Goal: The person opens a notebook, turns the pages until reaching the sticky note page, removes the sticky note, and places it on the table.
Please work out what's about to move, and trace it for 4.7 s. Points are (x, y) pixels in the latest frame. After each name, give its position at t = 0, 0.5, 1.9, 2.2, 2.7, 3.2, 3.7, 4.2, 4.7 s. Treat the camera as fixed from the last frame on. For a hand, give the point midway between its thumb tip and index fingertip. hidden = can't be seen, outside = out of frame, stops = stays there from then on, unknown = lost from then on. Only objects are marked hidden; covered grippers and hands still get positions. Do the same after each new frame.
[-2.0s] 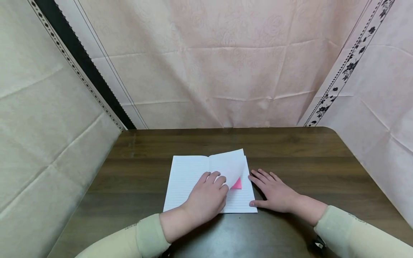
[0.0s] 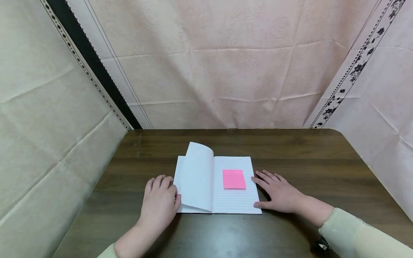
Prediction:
left hand: (173, 197) (169, 202) (167, 208) (172, 201) (200, 190) (213, 179) (213, 180) unknown

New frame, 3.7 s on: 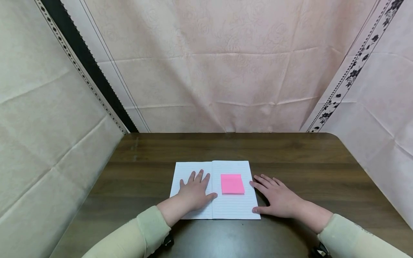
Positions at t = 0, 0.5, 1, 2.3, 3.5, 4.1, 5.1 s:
pink sticky note: (232, 184) (232, 184) (232, 184) (227, 183) (230, 175) (235, 169) (249, 161)

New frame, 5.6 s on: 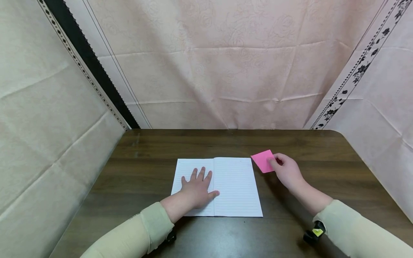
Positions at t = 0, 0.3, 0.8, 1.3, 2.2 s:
pink sticky note: (264, 161) (273, 162) (275, 169) (275, 175) (273, 178)
right hand: (267, 158) (275, 163) (277, 171) (277, 181) (264, 179)

